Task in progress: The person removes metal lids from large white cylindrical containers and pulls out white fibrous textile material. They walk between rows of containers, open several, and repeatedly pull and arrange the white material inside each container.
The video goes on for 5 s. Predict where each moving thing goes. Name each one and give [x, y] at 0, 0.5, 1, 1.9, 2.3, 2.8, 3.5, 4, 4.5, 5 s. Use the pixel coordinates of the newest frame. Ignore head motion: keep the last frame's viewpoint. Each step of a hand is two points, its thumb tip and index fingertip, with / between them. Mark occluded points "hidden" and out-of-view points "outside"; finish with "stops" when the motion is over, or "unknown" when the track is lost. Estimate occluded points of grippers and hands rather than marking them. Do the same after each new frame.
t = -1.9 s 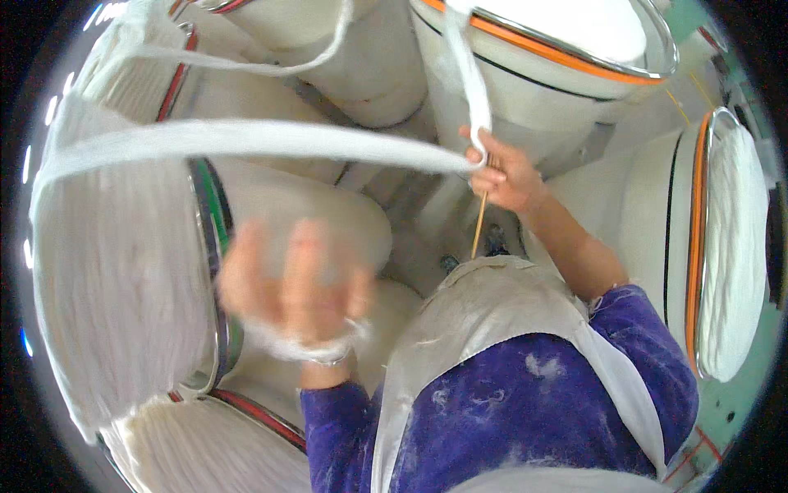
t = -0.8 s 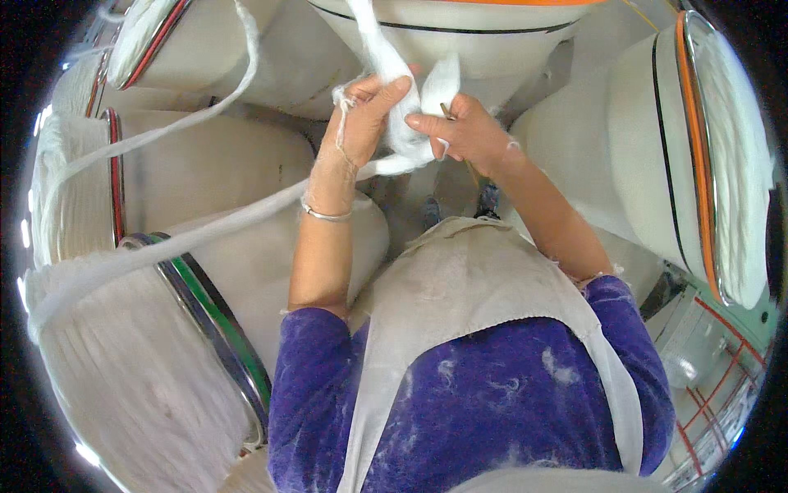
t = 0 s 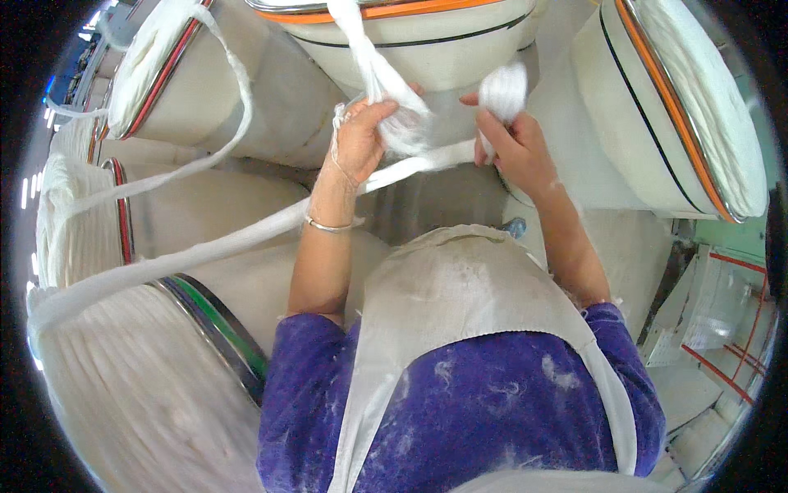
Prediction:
thin wooden stick: hidden hidden [519, 71] [380, 92] [392, 71] [383, 55] [469, 15] [583, 149] [618, 222] [630, 259]
long white fiber strand: [252, 234] [257, 254] [255, 235] [186, 259] [212, 262] [216, 246] [194, 243] [235, 247] [252, 253] [351, 214]
short white fiber strand: [379, 74] [382, 78] [375, 71] [363, 63] [387, 39] [404, 13] [388, 35] [381, 35] [364, 55] [372, 65]
left hand: [395, 103]/[416, 91] [399, 101]/[422, 88] [400, 100]/[419, 88] [385, 126]/[390, 114] [398, 85]/[376, 75] [400, 72]/[371, 66] [372, 77]/[378, 84] [395, 79]/[420, 69] [419, 97]/[347, 69] [682, 186]/[695, 179]
right hand: [475, 119]/[458, 110] [430, 185]/[414, 193] [533, 35]/[509, 51] [376, 58]/[396, 74] [394, 49]/[401, 63] [382, 22]/[409, 39] outside [430, 52]/[390, 76] [454, 112]/[449, 121] [653, 221]/[645, 225]

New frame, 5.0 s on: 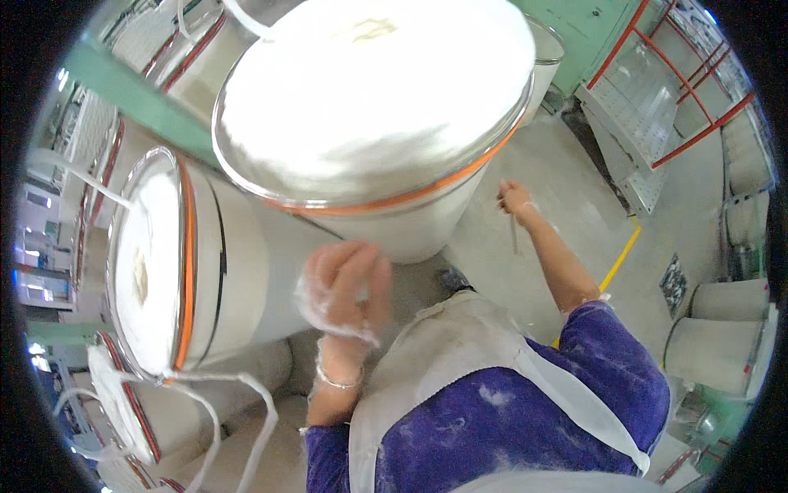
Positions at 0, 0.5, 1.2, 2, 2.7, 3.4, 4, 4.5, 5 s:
thin wooden stick: [513, 230] hidden hidden hidden hidden [517, 310] [448, 319] [549, 215] [580, 241]
white can of coiled fiber with orange rim: [376, 148] [398, 113] [412, 184] [450, 181] [592, 203] stops
heaped white fiber can with red rim: hidden hidden outside outside outside [574, 451] [550, 454] [609, 414] [609, 414]
long white fiber strand: hidden hidden hidden hidden hidden [472, 417] [351, 372] [464, 379] [493, 370]
short white fiber strand: hidden hidden hidden [549, 159] [549, 159] [549, 159] [549, 159] [549, 159] [442, 312]
left hand: [384, 259]/[378, 246] [431, 187]/[413, 190] [450, 358]/[436, 368] outside outside [653, 410]/[658, 409] [662, 418]/[656, 433] [569, 209]/[558, 211] [493, 272]/[473, 283]
right hand: [496, 182]/[496, 191] [521, 102]/[522, 66] [492, 217]/[473, 200] [472, 271]/[436, 251] [535, 312]/[514, 332] [498, 351]/[498, 361] [388, 278]/[392, 289] [519, 230]/[521, 240] [545, 229]/[538, 241]

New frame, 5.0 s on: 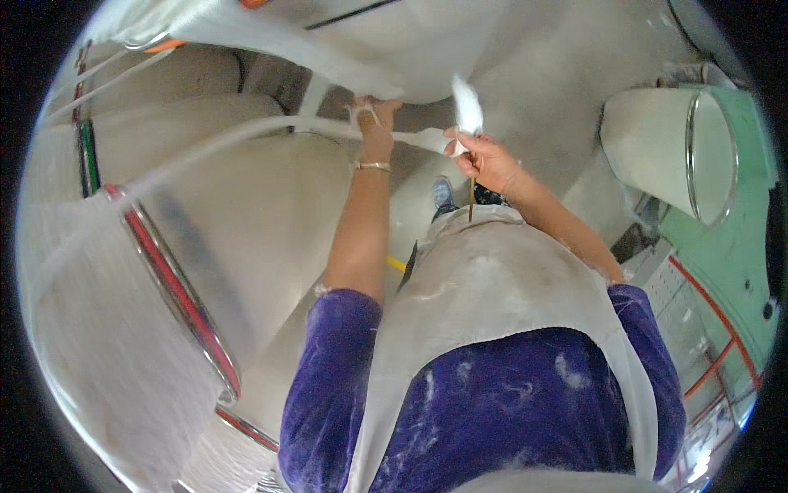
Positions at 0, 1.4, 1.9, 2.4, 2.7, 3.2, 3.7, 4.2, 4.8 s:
thin wooden stick: [472, 195] [546, 240] hidden hidden hidden [622, 238] [594, 205] [600, 172] [595, 144]
long white fiber strand: [252, 128] [314, 148] [292, 154] [278, 137] [266, 167] [253, 137] [253, 187] [248, 159] [279, 160]
short white fiber strand: [302, 52] [436, 124] [425, 115] [431, 102] [415, 91] [382, 60] [425, 88] [431, 81] [439, 37]
left hand: [401, 104]/[381, 90] [510, 172]/[517, 161] [484, 152]/[496, 147] [512, 147]/[504, 110] [528, 134]/[536, 106] [509, 102]/[512, 64] [572, 179]/[583, 170] [572, 207]/[559, 182] [544, 165]/[548, 143]
right hand: [467, 133]/[449, 131] [525, 186]/[524, 188] [536, 178]/[532, 161] [528, 198]/[530, 173] [638, 181]/[638, 147] [613, 249]/[608, 210] [692, 139]/[650, 146] [613, 153]/[609, 154] [613, 129]/[605, 141]

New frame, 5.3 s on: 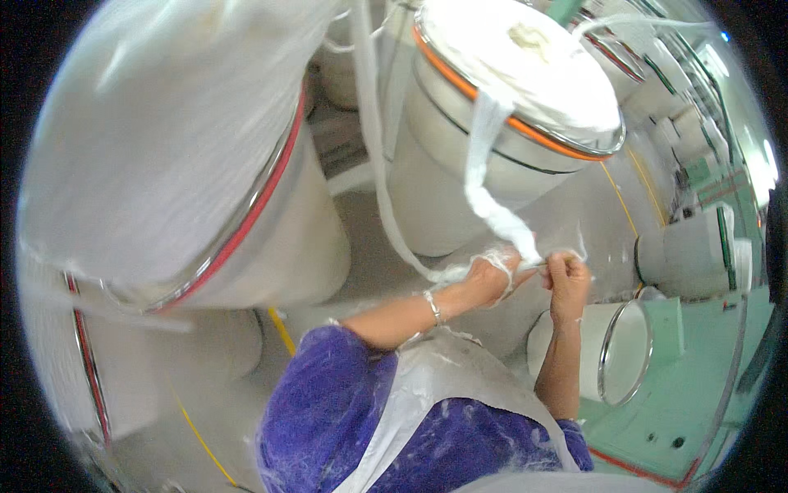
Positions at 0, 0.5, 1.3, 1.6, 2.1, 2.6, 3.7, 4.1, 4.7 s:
thin wooden stick: [539, 266] [529, 259] [511, 262] [506, 262] hidden hidden hidden [653, 217] hidden
long white fiber strand: [376, 160] [362, 127] [348, 147] [351, 157] [340, 172] [340, 172] hidden hidden hidden
short white fiber strand: [478, 195] [464, 188] [441, 187] [447, 178] [418, 182] hidden hidden hidden hidden
left hand: [529, 273]/[525, 240] [507, 273]/[491, 268] [471, 277]/[472, 277] [483, 253]/[496, 265] [424, 270]/[410, 255] [429, 299]/[415, 300] [591, 181]/[587, 179] [586, 176]/[579, 175] [609, 117]/[604, 117]
right hand: [550, 257]/[545, 261] [526, 252]/[525, 266] [555, 274]/[545, 270] [494, 253]/[488, 251] [551, 315]/[532, 308] [574, 322]/[567, 325] [616, 296]/[613, 301] [655, 219]/[654, 225] [654, 201]/[654, 208]

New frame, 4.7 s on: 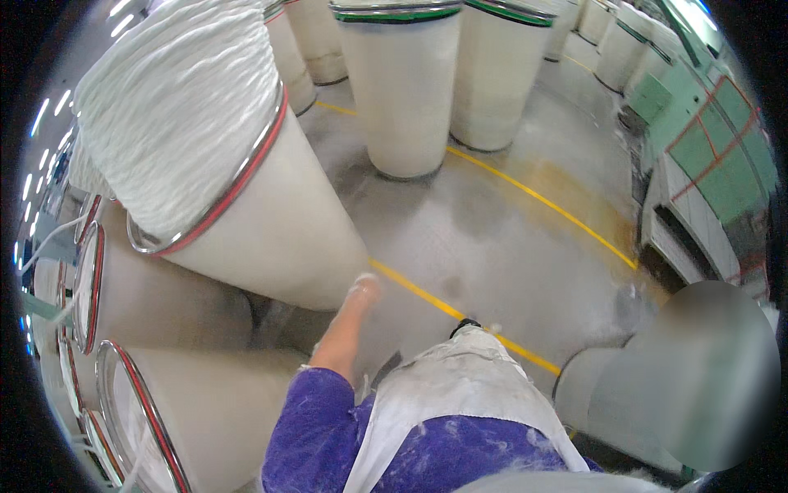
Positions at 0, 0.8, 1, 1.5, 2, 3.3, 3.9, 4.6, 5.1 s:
thin wooden stick: hidden hidden [293, 92] hidden hidden hidden [112, 223] hidden hidden
left hand: [381, 290]/[373, 292] [324, 194]/[322, 197] [308, 174]/[306, 180] [276, 98]/[275, 101] [224, 147]/[222, 152] [166, 202]/[169, 205] [108, 253]/[109, 261] [65, 287]/[66, 288] [62, 283]/[62, 284]
right hand: [535, 401]/[539, 409] [335, 104]/[333, 101] [305, 102]/[303, 101] [357, 109]/[359, 110] [274, 90]/[275, 91] [143, 165]/[143, 166] [107, 226]/[109, 223] [49, 240]/[47, 240] [44, 276]/[43, 276]

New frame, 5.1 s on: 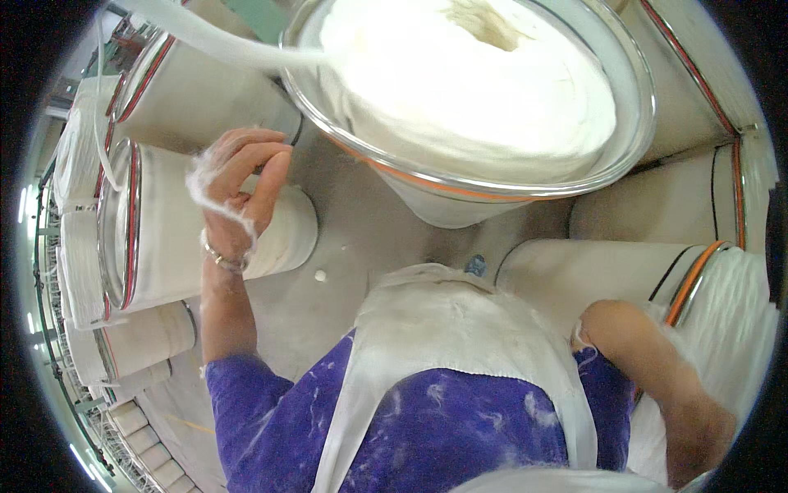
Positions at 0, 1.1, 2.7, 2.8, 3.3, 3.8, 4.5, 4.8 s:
thin wooden stick: hidden hidden [641, 122] [645, 142] [651, 204] [649, 250] hidden hidden
coil of white fiber: [468, 80] [502, 79] [492, 83] [480, 75] [465, 47] [473, 39] [595, 107] [595, 107]
short white fiber strand: hidden hidden hidden hidden [637, 112] [634, 187] [625, 190] [625, 190]
heaped white fiber can with orange rim: [677, 302] [677, 302] [677, 302] [677, 302] [677, 302] [677, 302] [696, 412] [692, 411]
left hand: [277, 157]/[278, 152] [379, 171]/[362, 143] [476, 177]/[471, 149] [472, 168]/[476, 132] [458, 104]/[445, 77] [387, 151]/[403, 146] [592, 247]/[606, 221] [625, 320]/[641, 303]

